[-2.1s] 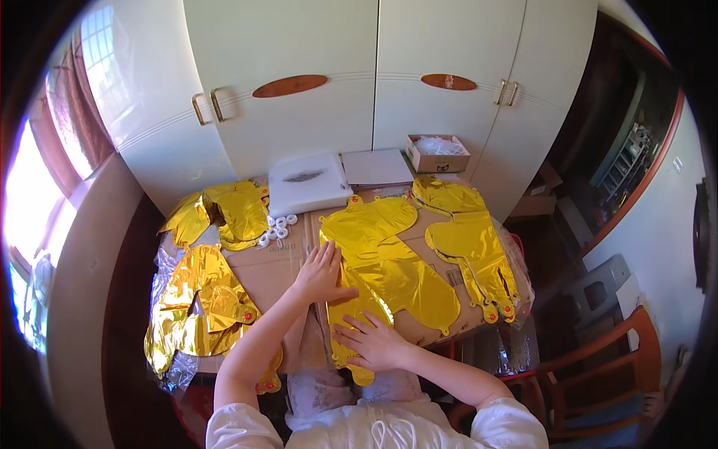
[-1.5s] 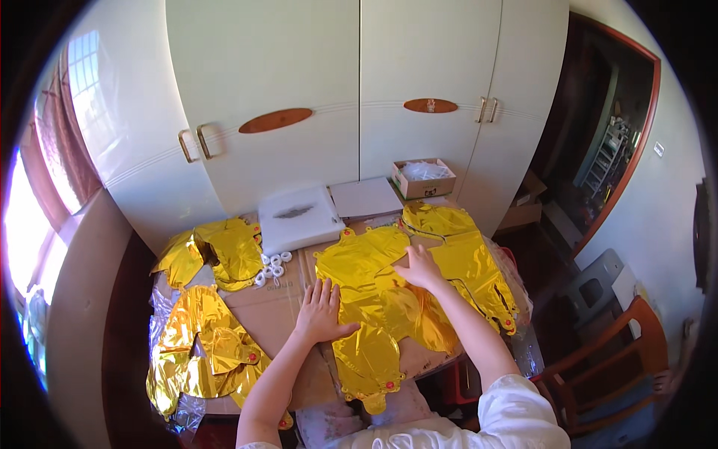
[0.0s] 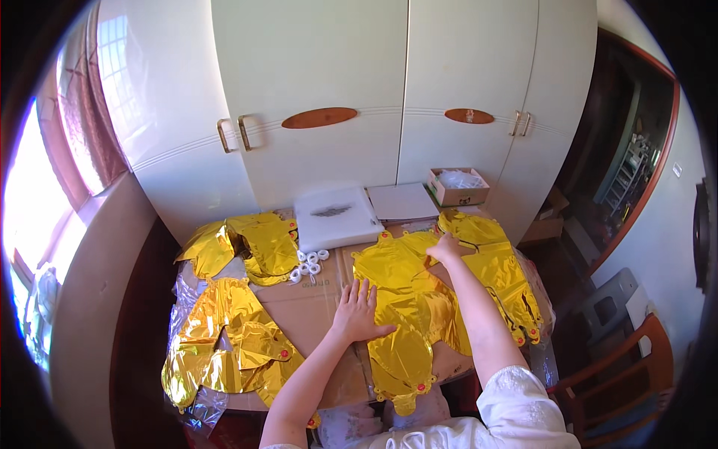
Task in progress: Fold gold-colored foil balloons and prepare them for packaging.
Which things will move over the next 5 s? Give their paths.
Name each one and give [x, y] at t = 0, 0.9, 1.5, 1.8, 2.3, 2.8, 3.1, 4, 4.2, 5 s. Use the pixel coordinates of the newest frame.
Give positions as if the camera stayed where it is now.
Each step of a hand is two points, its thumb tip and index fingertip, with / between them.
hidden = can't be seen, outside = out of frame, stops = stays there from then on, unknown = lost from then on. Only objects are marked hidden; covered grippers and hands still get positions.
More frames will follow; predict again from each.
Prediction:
right hand: [429, 253]/[450, 235] [417, 250]/[425, 248] [376, 276]/[384, 269] [375, 276]/[377, 259] [377, 270]/[372, 259] [392, 255]/[386, 247] [396, 251]/[392, 238] [460, 321]/[464, 313] [416, 333]/[418, 319] [369, 363]/[370, 346]

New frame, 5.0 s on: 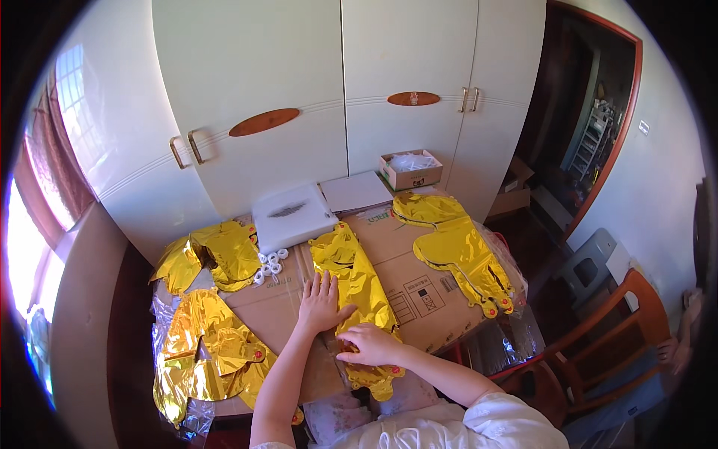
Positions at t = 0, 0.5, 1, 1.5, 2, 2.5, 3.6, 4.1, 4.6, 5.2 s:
left hand: [350, 303]/[332, 276] [350, 307]/[332, 276] [353, 308]/[343, 276] [353, 309]/[349, 280] [352, 311]/[348, 281] [351, 313]/[349, 282] [367, 288]/[361, 263] [361, 288]/[361, 264] stops
right hand: [339, 353]/[339, 337] [365, 279]/[369, 256] [358, 288]/[361, 262] [365, 261]/[362, 246] [364, 266]/[357, 250] [372, 284]/[357, 250] [377, 295]/[357, 248] [379, 308]/[375, 269] [392, 340]/[384, 324] [391, 341]/[381, 328]

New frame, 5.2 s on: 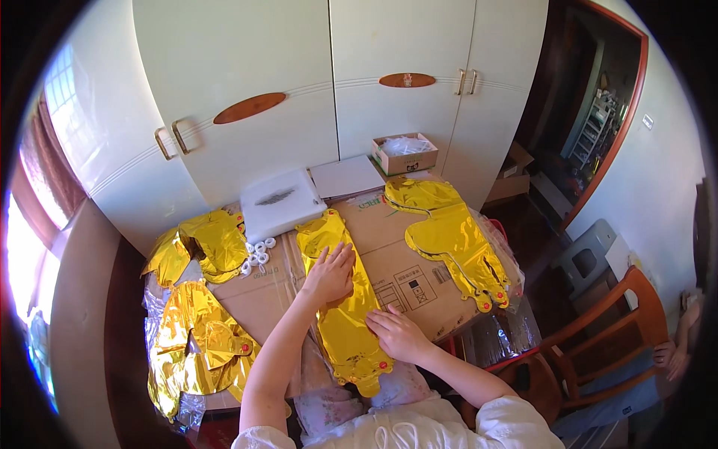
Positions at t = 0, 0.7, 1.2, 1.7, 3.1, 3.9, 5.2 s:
left hand: [349, 275]/[353, 252] [359, 281]/[359, 267] [348, 254]/[345, 243] [352, 257]/[345, 237] [349, 255]/[346, 236] [349, 255]/[345, 236] [342, 318]/[337, 306]
right hand: [380, 334]/[370, 321] [379, 338]/[369, 322] [379, 339]/[367, 322] [377, 303]/[373, 298] [375, 304]/[371, 291] [358, 321]/[352, 312] [367, 311]/[354, 300]

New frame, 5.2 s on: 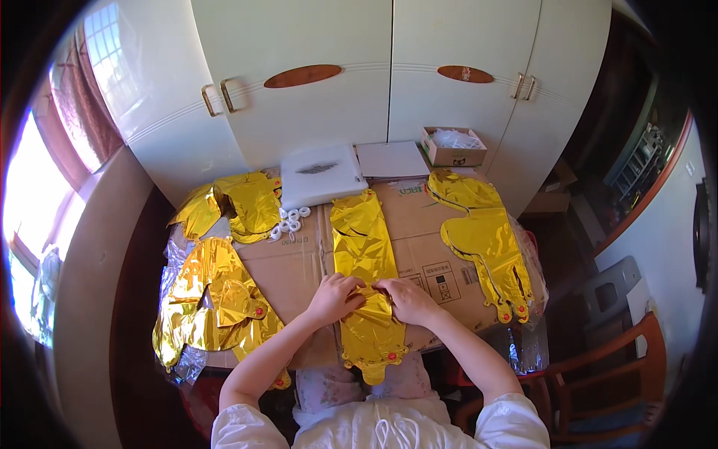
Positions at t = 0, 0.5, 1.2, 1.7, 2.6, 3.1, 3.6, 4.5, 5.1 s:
gold foil letter balloon: [366, 278] [364, 278] [365, 277] [365, 278] [366, 280] [365, 280] [360, 257] [364, 245] [364, 247]
left hand: [362, 299]/[360, 287] [362, 294]/[354, 281] [364, 340]/[354, 302] [370, 351]/[368, 315] [363, 345]/[365, 313] [358, 338]/[361, 310] [331, 320]/[341, 304] [349, 273]/[338, 271] [347, 275]/[338, 272]
right hand: [389, 298]/[378, 284] [383, 310]/[379, 297] [379, 314]/[379, 299] [380, 313]/[374, 296] [402, 308]/[387, 306] [398, 306]/[388, 304] [389, 288]/[393, 288] [391, 272]/[398, 256] [401, 250]/[396, 234]

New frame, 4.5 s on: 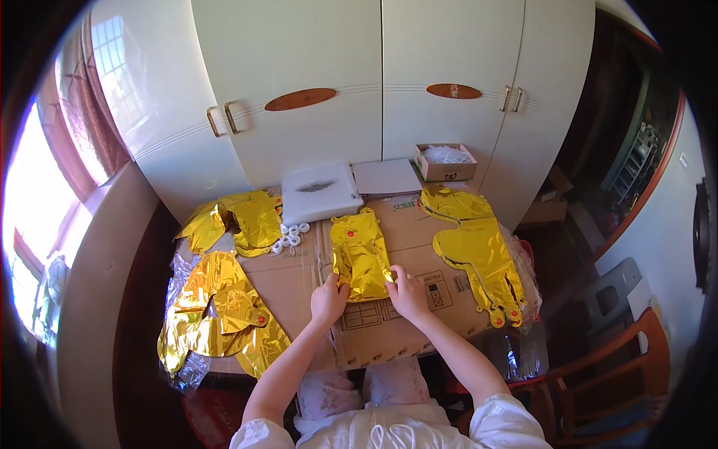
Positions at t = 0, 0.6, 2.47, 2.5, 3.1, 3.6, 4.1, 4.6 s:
right hand: [386, 283]/[393, 268] [395, 262]/[391, 247] [389, 270]/[385, 252] [389, 270]/[384, 253] [392, 273]/[385, 254] [392, 275]/[385, 256] [397, 288]/[397, 283] [390, 300]/[397, 296]

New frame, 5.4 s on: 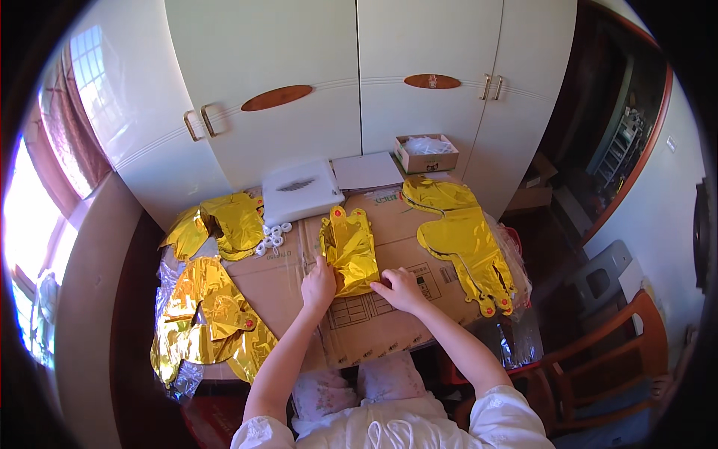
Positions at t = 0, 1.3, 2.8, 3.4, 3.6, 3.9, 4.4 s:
gold foil letter balloon: [350, 254] [346, 261] [346, 263] stops
left hand: [332, 266]/[323, 266] [335, 297]/[325, 297] [358, 315]/[343, 280] [321, 307]/[319, 284] [325, 308]/[320, 285] [327, 313]/[320, 286] [329, 305]/[324, 291]
right hand: [373, 286]/[383, 285] [375, 292]/[386, 293] [378, 293]/[387, 293] [378, 293]/[386, 291] [376, 295]/[384, 292] stops

